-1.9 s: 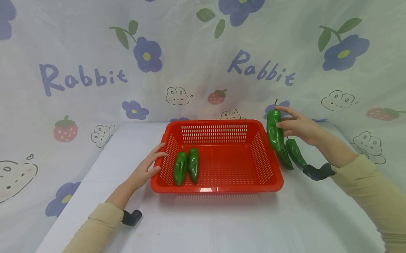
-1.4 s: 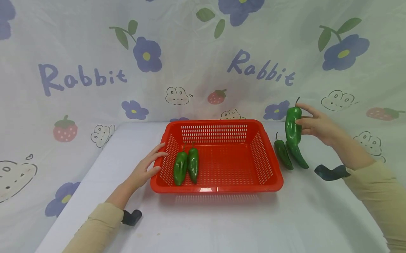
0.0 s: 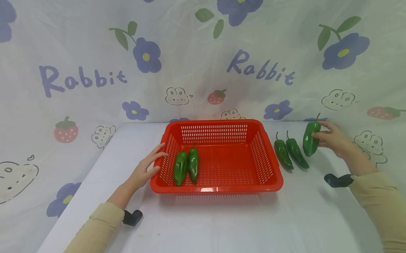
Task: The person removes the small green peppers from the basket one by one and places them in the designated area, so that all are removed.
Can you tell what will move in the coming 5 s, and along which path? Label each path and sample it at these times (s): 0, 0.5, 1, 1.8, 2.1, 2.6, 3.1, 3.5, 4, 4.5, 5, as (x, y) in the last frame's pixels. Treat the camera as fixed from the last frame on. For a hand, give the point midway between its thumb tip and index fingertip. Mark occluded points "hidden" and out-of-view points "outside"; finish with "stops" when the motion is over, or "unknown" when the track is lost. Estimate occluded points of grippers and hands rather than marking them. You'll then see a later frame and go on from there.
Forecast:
green pepper: (311, 138) (310, 144) (310, 149) (307, 153) (307, 153) (304, 151) stops
right hand: (311, 128) (307, 132) (306, 138) (303, 143) (304, 144) (307, 140) (309, 132) (294, 123) (270, 115) (243, 116) (220, 128)

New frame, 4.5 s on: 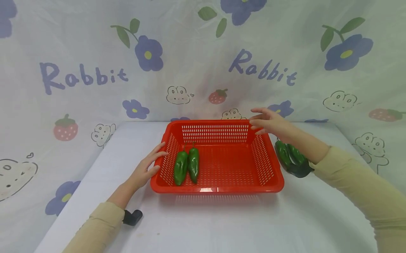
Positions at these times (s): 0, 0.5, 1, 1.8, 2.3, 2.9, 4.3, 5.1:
green pepper: (193, 164) (193, 164) (193, 164) (193, 164) (194, 165) (194, 165) (208, 161) (224, 157)
right hand: (245, 116) (221, 128) (203, 139) (189, 153) (187, 155) (185, 157) (199, 152) (215, 146)

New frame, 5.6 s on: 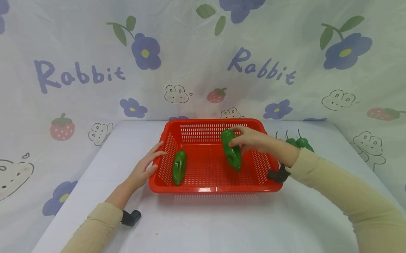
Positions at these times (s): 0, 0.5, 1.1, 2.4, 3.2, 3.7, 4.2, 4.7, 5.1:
green pepper: (232, 150) (243, 146) (268, 145) (320, 140) (324, 145) (326, 148) (323, 152) (322, 155) (321, 154)
right hand: (223, 139) (235, 133) (263, 129) (319, 127) unknown

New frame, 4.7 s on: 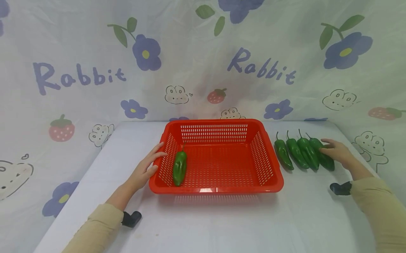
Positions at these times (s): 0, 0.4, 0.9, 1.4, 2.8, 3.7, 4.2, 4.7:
right hand: (317, 144) (316, 145) (318, 144) (320, 137) (266, 108) (228, 112) (209, 120) (192, 132)

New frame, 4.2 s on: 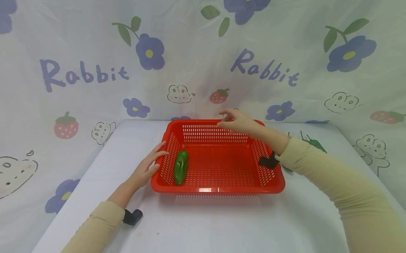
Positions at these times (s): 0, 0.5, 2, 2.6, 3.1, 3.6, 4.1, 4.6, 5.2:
green pepper: (181, 167) (181, 167) (181, 167) (181, 167) (181, 167) (182, 167) (188, 167) (194, 166) (203, 163)
right hand: (211, 120) (194, 131) (181, 152) (177, 157) (174, 161) (174, 161) (178, 160) (184, 158) (193, 153)

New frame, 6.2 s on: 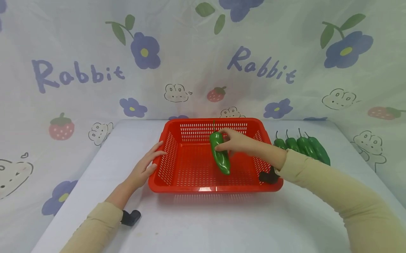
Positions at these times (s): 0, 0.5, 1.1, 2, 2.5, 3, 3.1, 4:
green pepper: (219, 153) (234, 145) (262, 136) (302, 130) (318, 129) (324, 130) (326, 132) (332, 140)
right hand: (209, 142) (225, 132) (255, 121) (297, 116) (312, 115) (318, 117) (320, 119) (327, 129)

